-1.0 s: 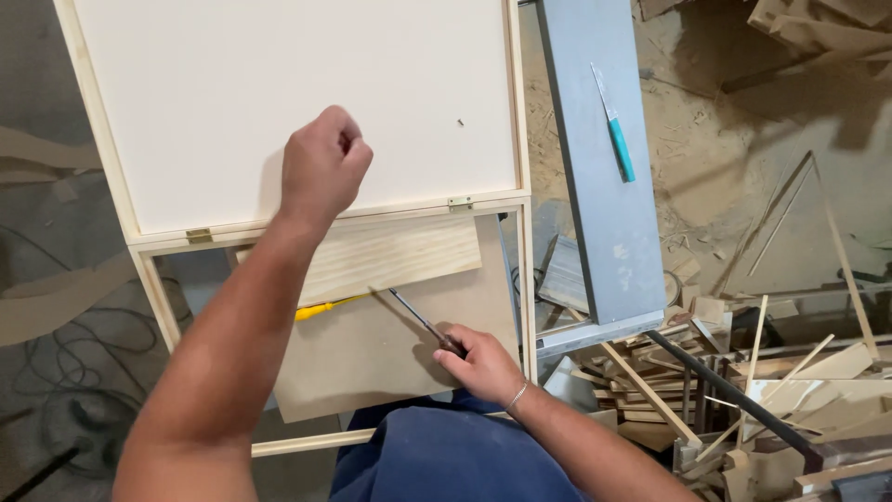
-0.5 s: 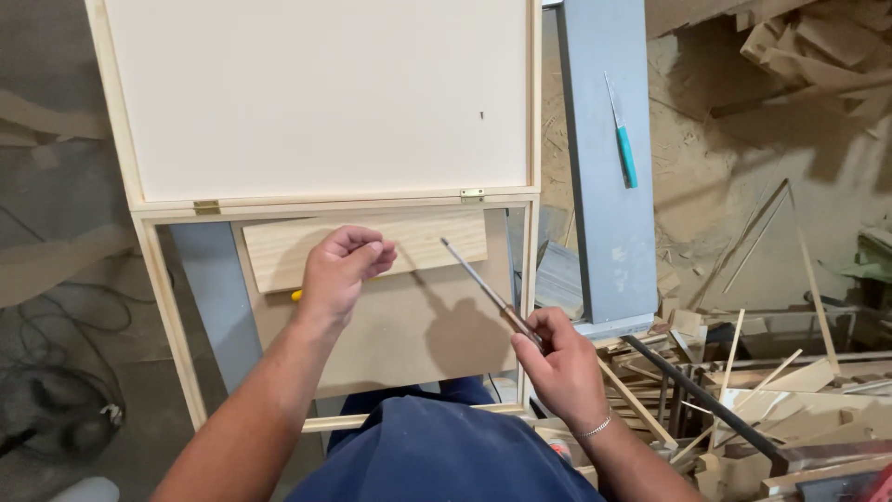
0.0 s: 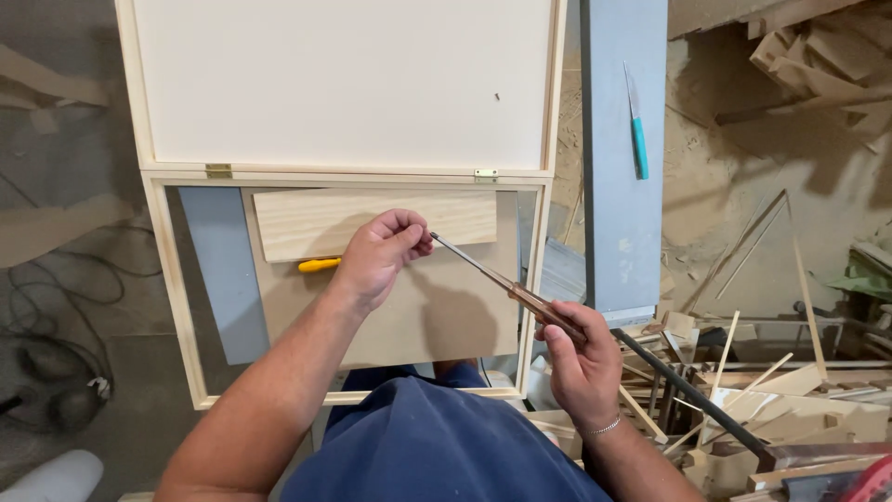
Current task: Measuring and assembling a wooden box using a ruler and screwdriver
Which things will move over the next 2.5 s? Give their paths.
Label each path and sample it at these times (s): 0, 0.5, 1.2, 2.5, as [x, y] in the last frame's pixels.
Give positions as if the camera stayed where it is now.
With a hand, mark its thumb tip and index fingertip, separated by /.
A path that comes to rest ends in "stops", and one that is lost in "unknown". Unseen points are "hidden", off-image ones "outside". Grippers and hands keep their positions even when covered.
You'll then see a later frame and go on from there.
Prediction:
wooden-handled screwdriver: [513, 289] [520, 291] [516, 292] [558, 200]
small screw: [431, 234] [438, 239] [437, 236] [473, 169]
left hand: [421, 230]/[422, 229] [430, 238]/[433, 235] [430, 234]/[435, 229] [464, 169]/[471, 165]
right hand: [555, 329]/[557, 307] [560, 330]/[563, 308] [553, 331]/[558, 311] [609, 223]/[612, 206]

